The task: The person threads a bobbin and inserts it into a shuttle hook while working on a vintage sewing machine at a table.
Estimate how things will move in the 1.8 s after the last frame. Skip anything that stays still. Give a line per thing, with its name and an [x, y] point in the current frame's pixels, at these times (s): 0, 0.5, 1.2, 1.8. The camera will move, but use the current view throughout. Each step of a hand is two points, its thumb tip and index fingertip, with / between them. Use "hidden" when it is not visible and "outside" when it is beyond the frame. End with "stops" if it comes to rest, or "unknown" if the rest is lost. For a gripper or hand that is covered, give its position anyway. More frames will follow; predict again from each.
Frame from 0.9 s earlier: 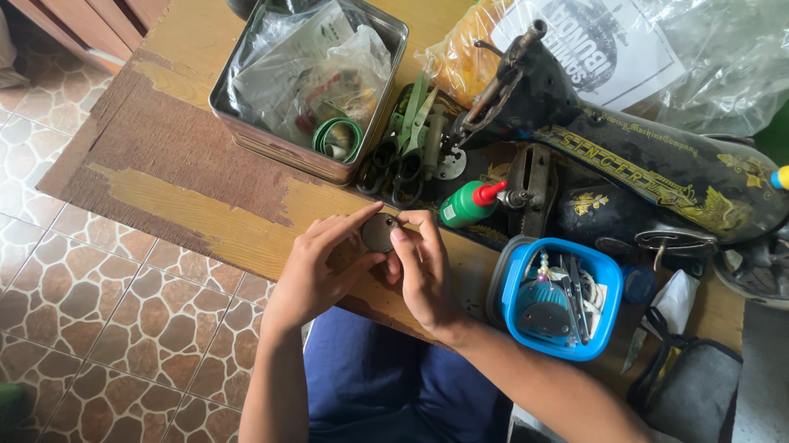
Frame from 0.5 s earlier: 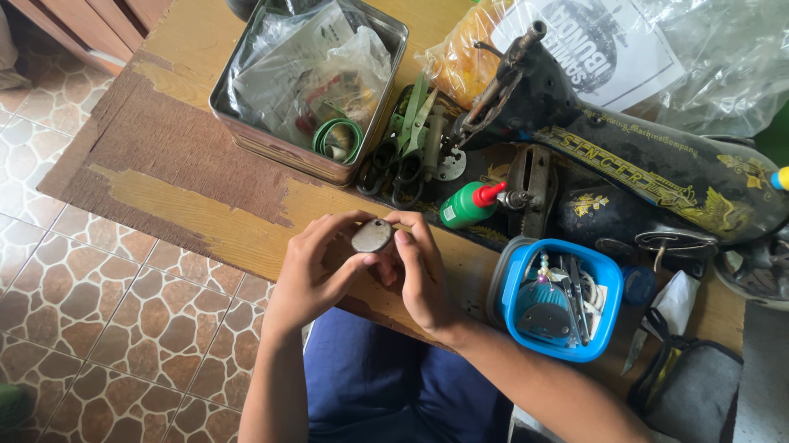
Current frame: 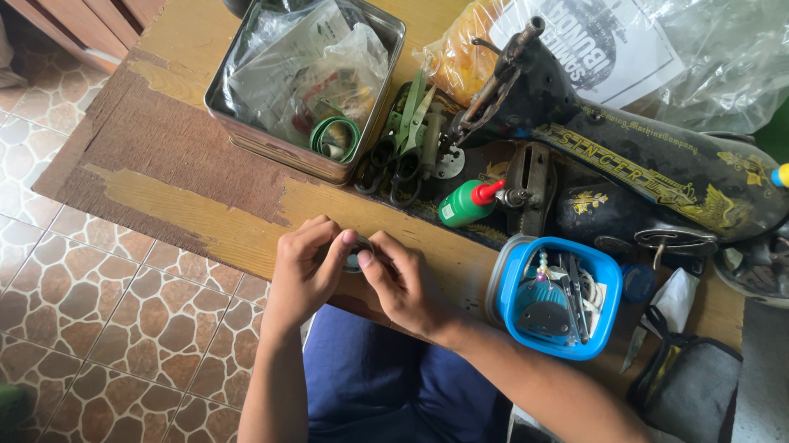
small round metal shuttle hook part: [356, 255] [366, 233] stops
left hand: [352, 235]/[340, 248] [376, 254]/[360, 209] stops
right hand: [362, 257]/[363, 265] [381, 236]/[382, 259] stops

